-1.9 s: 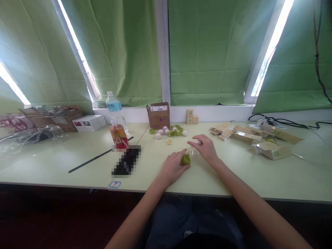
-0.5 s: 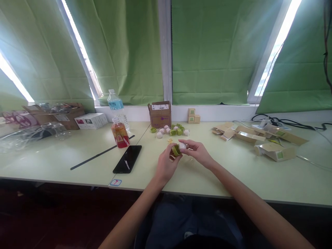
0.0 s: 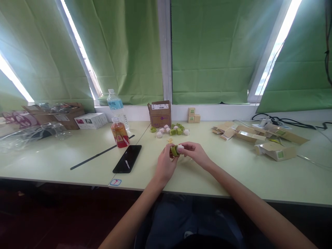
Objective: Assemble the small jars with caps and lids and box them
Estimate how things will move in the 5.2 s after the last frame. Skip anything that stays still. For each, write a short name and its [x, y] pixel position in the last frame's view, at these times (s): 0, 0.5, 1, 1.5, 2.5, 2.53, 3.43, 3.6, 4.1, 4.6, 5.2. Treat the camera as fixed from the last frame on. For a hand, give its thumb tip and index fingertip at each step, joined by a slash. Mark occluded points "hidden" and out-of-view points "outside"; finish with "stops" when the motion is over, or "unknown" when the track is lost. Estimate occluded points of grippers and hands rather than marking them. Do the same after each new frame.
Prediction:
left hand: [178, 156]/[176, 147] [181, 151]/[175, 141] [180, 153]/[176, 141] [181, 154]/[177, 144] [185, 158]/[173, 147] [185, 158]/[174, 148] [175, 148]/[181, 146] [175, 148]/[180, 149] [180, 148]/[178, 144] [178, 149]/[180, 147] [176, 149]/[179, 146]
right hand: [179, 150]/[178, 146] [182, 146]/[178, 142] [182, 147]/[179, 142] [181, 150]/[177, 148] [178, 156]/[177, 149] [178, 157]/[177, 149] [182, 154]/[178, 147] [181, 155]/[177, 147] [179, 154]/[177, 151] stops

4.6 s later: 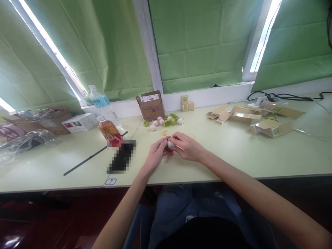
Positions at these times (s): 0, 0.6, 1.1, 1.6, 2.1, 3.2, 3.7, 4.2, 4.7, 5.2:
left hand: [169, 141]/[173, 138] [167, 141]/[171, 137] [168, 141]/[172, 138] [170, 141]/[173, 136] [170, 140]/[170, 136] [170, 140]/[171, 134] [175, 145]/[169, 137] [177, 150]/[179, 149] [175, 149]/[178, 148] [175, 148]/[176, 149]
right hand: [172, 147]/[168, 144] [172, 148]/[167, 143] [171, 148]/[167, 144] [170, 147]/[164, 141] [172, 146]/[166, 137] [175, 144]/[168, 137] [173, 149]/[170, 141] [174, 157]/[173, 150] stops

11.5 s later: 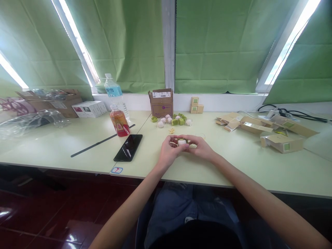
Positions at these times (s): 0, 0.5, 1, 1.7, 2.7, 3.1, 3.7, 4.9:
green jar lid: [186, 142] [186, 138] [187, 140] [186, 139] [208, 124] [205, 126] [201, 130] [199, 136]
white inner cap: [182, 142] [185, 138] [185, 140] [186, 140] [210, 123] hidden hidden hidden
left hand: [189, 145]/[180, 138] [177, 137]/[178, 135] [186, 139]/[186, 137] [188, 142]/[186, 134] [183, 145]/[186, 143] [184, 146]/[187, 145] stops
right hand: [182, 149]/[176, 137] [186, 148]/[182, 134] [185, 149]/[180, 136] [185, 147]/[180, 136] [205, 127]/[206, 121] [201, 130]/[205, 123] [200, 133]/[200, 127] [199, 132]/[198, 133]

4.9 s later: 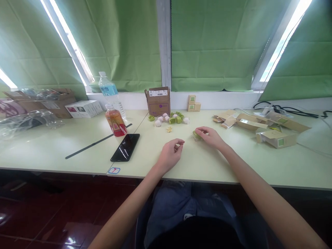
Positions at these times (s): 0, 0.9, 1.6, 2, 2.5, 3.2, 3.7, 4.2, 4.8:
green jar lid: [197, 134] [196, 134] [194, 126] [195, 127] [194, 127] hidden hidden [201, 129] [201, 129]
small clear glass jar: [197, 138] [197, 138] [194, 130] [195, 131] [195, 130] hidden hidden [206, 130] [206, 130]
small kraft cardboard box: [229, 122] [229, 122] [228, 118] [228, 117] [227, 116] [195, 111] [200, 114] [199, 117] [205, 110]
left hand: [182, 147]/[186, 145] [183, 146]/[186, 144] [195, 132]/[194, 124] [196, 133]/[194, 125] [195, 132]/[192, 122] [196, 116]/[189, 111] [200, 127]/[198, 115] [200, 126]/[198, 114] [194, 117]/[189, 107]
right hand: [196, 130]/[195, 131] [194, 131]/[190, 127] [220, 118]/[220, 116] [223, 123]/[225, 119] [230, 118]/[226, 121] [199, 122]/[198, 114] [200, 120]/[197, 117] [198, 127]/[198, 114] [207, 112]/[206, 110]

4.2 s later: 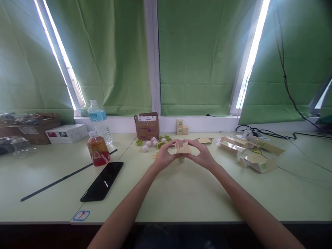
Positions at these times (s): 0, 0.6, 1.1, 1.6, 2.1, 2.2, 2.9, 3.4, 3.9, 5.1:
small kraft cardboard box: [182, 147] [188, 139] [187, 148] [183, 147] [178, 146] [178, 144] [181, 145] [181, 144] [178, 144] [182, 144]
left hand: [185, 154]/[184, 142] [179, 145]/[175, 134] [186, 155]/[183, 138] [181, 148]/[178, 137] [177, 145]/[173, 138] [177, 146]/[173, 138] [177, 146]/[176, 139] [178, 145]/[177, 138] [174, 140]/[172, 136] [183, 148]/[179, 139]
right hand: [184, 155]/[183, 142] [191, 140]/[191, 137] [188, 141]/[186, 147] [186, 149]/[184, 140] [185, 150]/[181, 147] [184, 150]/[182, 150] [185, 146]/[187, 150] [185, 146]/[186, 150] [188, 148]/[186, 144] [186, 146]/[186, 139]

